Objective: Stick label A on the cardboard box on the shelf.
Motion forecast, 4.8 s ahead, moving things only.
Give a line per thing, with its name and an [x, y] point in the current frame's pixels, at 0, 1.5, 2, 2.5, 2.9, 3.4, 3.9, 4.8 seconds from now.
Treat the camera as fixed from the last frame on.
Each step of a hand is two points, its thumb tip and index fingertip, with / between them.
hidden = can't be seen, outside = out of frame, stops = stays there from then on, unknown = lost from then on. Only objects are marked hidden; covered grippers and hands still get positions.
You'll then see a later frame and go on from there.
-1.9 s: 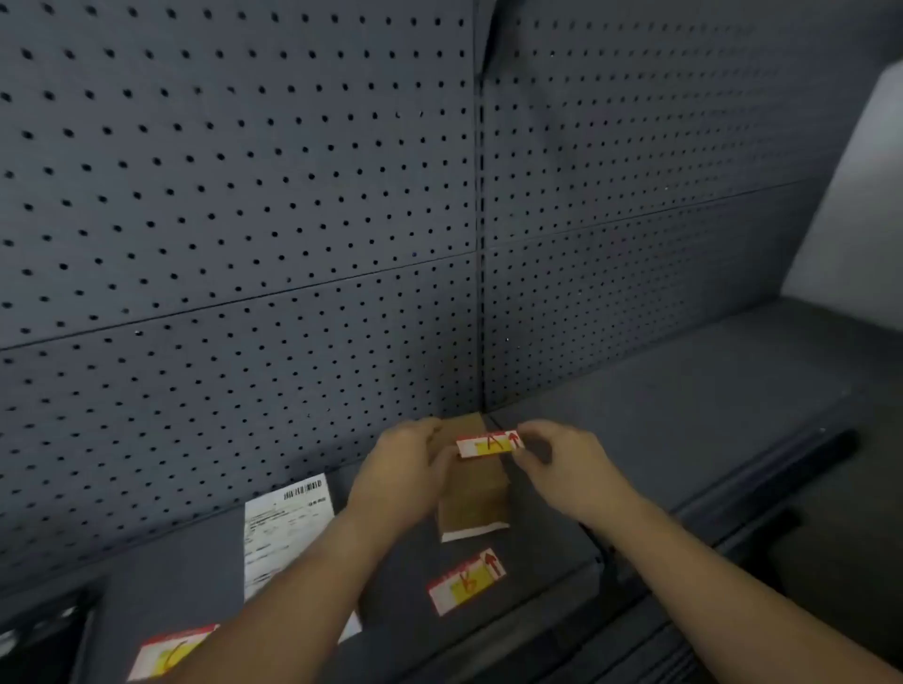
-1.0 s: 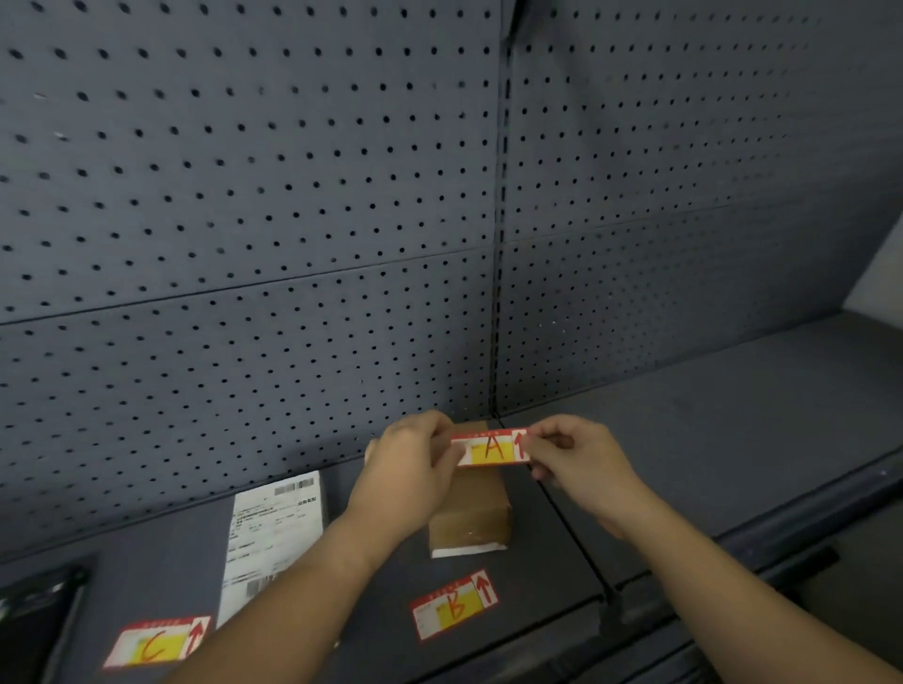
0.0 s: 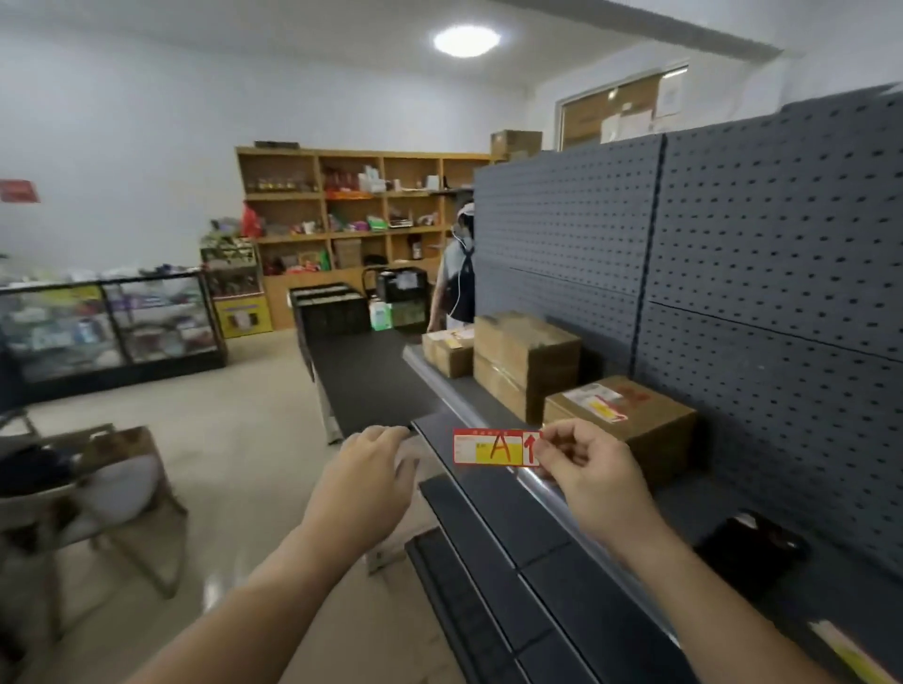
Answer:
red and yellow label A: [495, 447] [353, 301] [396, 322] [410, 339] [408, 341] [407, 342] [407, 351] [389, 336]
left hand: [412, 451]/[409, 430] [338, 323]/[342, 316] [396, 351]/[407, 345] [410, 369]/[416, 362] [415, 369]/[418, 363] [414, 371]/[414, 368] [411, 364]/[416, 364] [416, 320]/[427, 315]
right hand: [538, 445]/[534, 442] [378, 311]/[377, 310] [420, 341]/[418, 339] [430, 357]/[429, 356] [425, 359]/[424, 357] [425, 360]/[425, 357] [422, 364]/[424, 364] [421, 325]/[440, 320]

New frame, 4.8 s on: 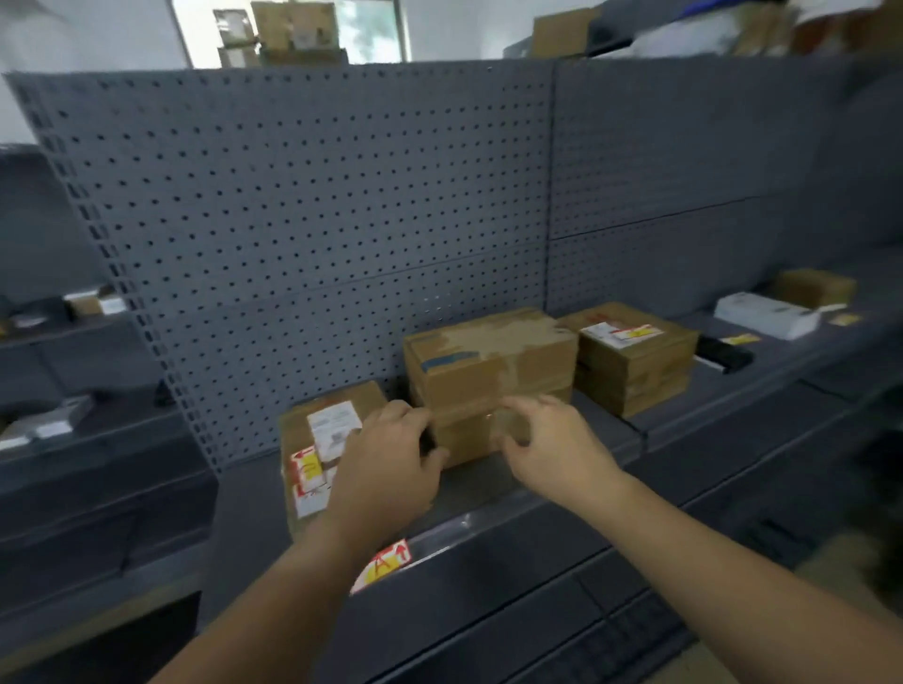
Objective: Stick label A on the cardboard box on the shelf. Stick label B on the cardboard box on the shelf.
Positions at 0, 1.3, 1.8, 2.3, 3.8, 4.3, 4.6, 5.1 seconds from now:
red and yellow label B: [845, 319] [845, 319] [845, 319] [845, 319] [891, 264] outside outside outside
left hand: [444, 447]/[436, 421] outside outside outside/[891, 283] [859, 275]/[834, 257] outside outside outside
right hand: [497, 429]/[501, 394] outside outside outside outside outside outside [900, 442]/outside

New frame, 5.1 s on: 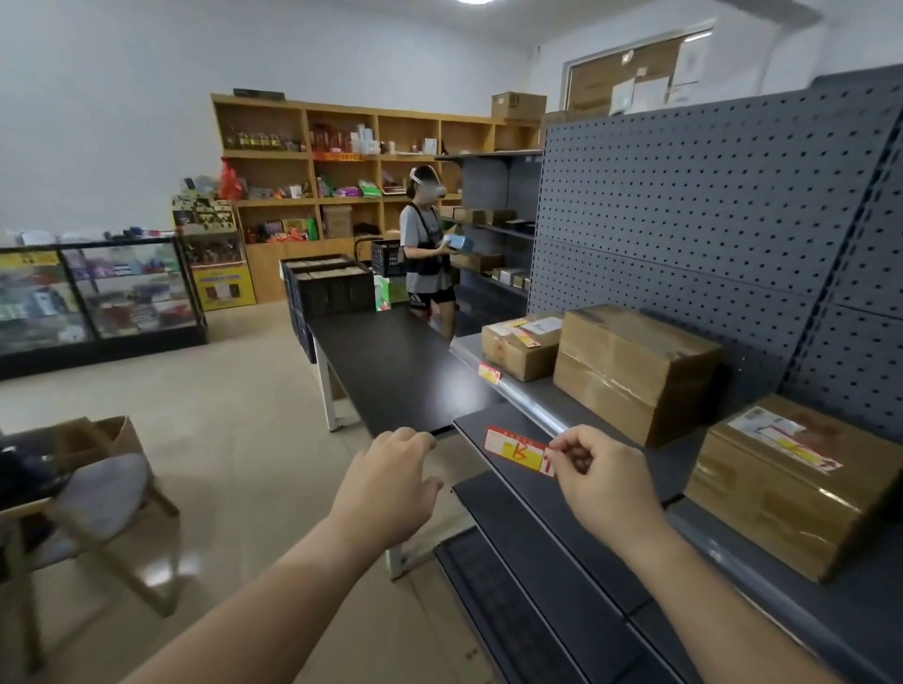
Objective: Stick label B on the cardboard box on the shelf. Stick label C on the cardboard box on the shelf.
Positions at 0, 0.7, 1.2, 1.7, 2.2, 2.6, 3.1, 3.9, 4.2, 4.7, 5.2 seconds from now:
red and yellow label B: [519, 451] [545, 396] [564, 422] [568, 419] [571, 420] [565, 425] stops
left hand: [441, 472]/[436, 437] [495, 401]/[501, 384] [524, 406]/[540, 401] [531, 420]/[541, 410] [533, 413]/[542, 411] [529, 417]/[538, 414] [533, 419]/[541, 415] [606, 352]/[625, 339] [655, 429]/[691, 414] outside outside
right hand: [551, 456]/[551, 457] [557, 397]/[556, 394] [570, 424]/[563, 418] [573, 420]/[567, 416] [576, 422]/[573, 417] [574, 423]/[569, 421] [573, 427]/[568, 428] [633, 373]/[677, 372] [662, 491]/[736, 509] unknown

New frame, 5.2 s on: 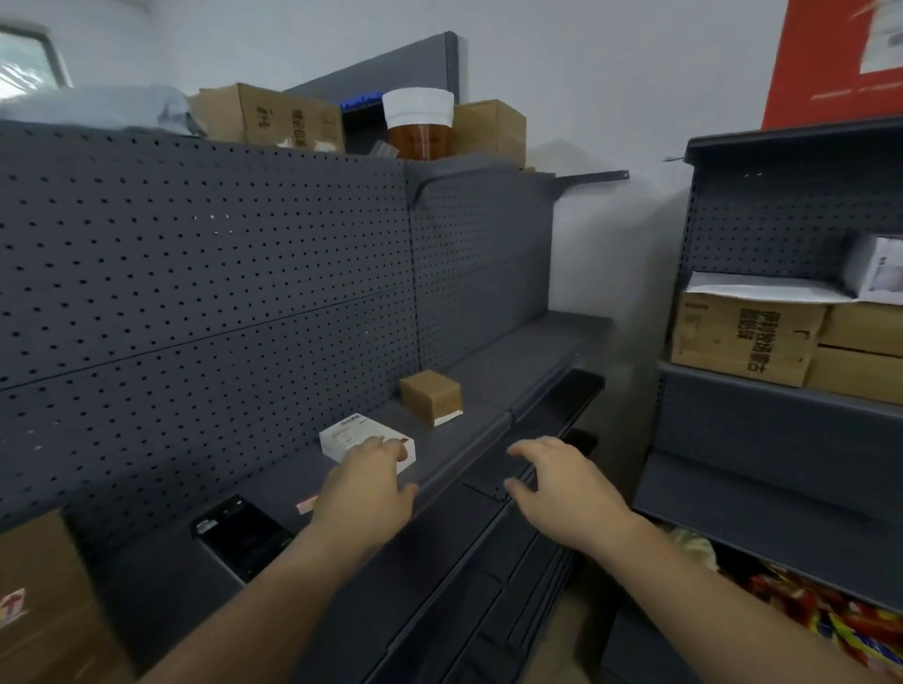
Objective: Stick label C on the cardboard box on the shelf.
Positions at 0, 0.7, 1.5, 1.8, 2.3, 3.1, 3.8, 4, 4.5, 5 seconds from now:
red and yellow label C: [306, 503] [324, 491] [319, 501] [315, 491] [330, 434] [334, 532] outside outside outside outside
left hand: [417, 475]/[406, 445] [303, 498]/[293, 496] [299, 501]/[298, 491] [282, 495]/[294, 487] [296, 453]/[280, 440] [289, 597]/[258, 587] outside outside outside outside
right hand: [503, 476]/[506, 442] [340, 481]/[337, 476] [342, 484]/[332, 476] [338, 471]/[329, 469] [346, 421]/[342, 424] [354, 512]/[355, 518] outside outside outside outside

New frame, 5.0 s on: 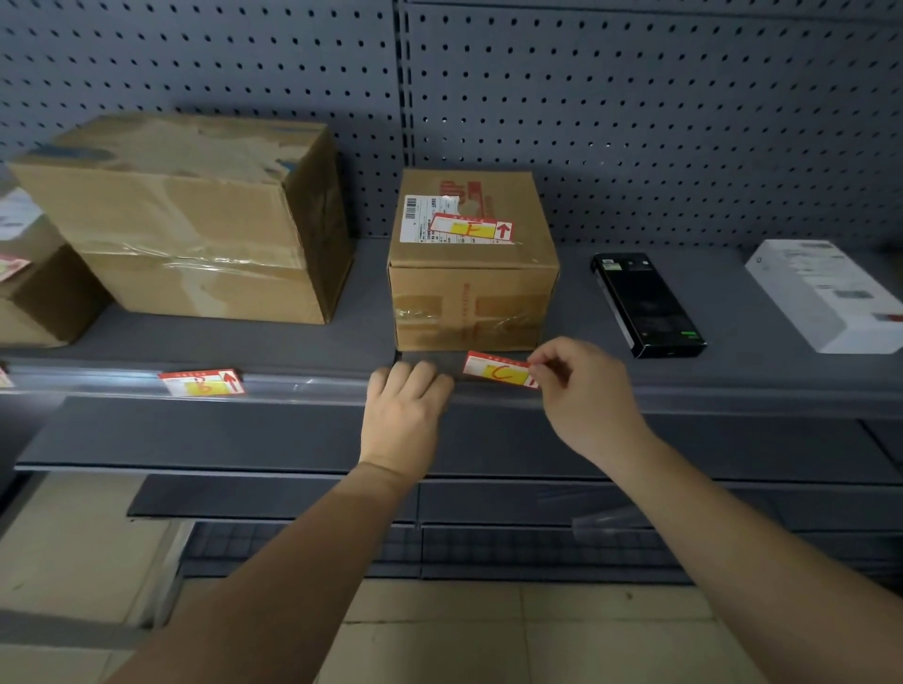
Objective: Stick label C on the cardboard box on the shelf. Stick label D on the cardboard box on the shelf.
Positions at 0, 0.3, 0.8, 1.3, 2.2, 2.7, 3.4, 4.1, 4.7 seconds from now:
red and yellow label C: [501, 369] [482, 382] [477, 395] [485, 394] stops
left hand: [422, 402]/[438, 390] [422, 408]/[437, 407] [430, 419]/[438, 402] [438, 378]/[436, 360] outside outside outside outside outside
right hand: [536, 366]/[526, 365] [515, 368]/[507, 374] [518, 393]/[501, 388] [502, 366]/[498, 350] outside outside outside outside outside

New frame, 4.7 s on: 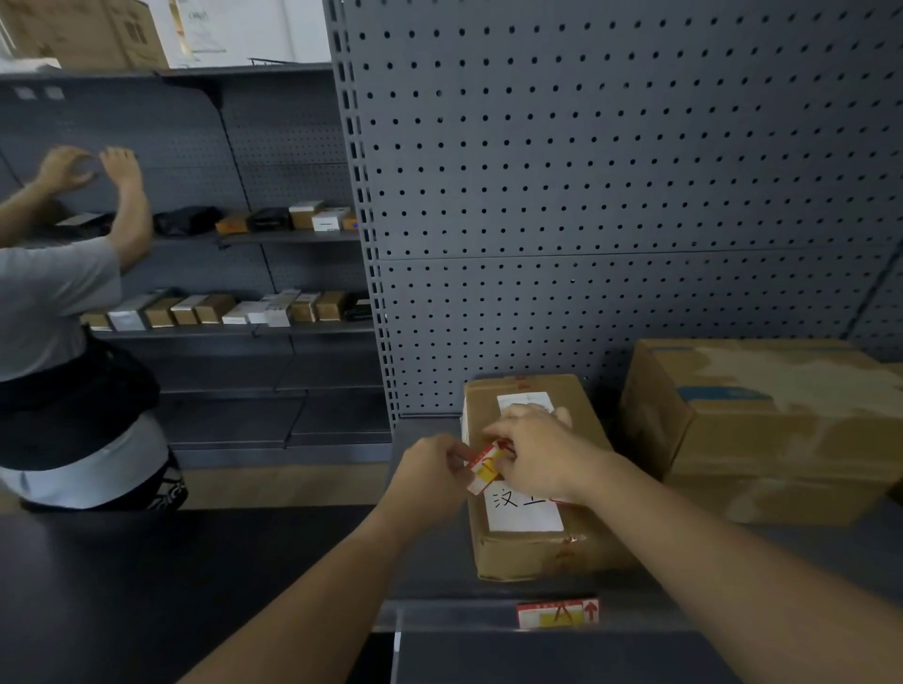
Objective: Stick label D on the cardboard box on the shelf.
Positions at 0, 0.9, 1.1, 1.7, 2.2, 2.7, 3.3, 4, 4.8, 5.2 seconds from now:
red and yellow label D: [487, 464] [496, 446] [524, 422] outside hidden hidden outside outside outside outside
left hand: [470, 470]/[472, 457] [471, 436]/[467, 412] [481, 419]/[466, 381] outside unknown
right hand: [495, 450]/[479, 426] [516, 436]/[513, 431] [548, 417]/[545, 412] outside unknown

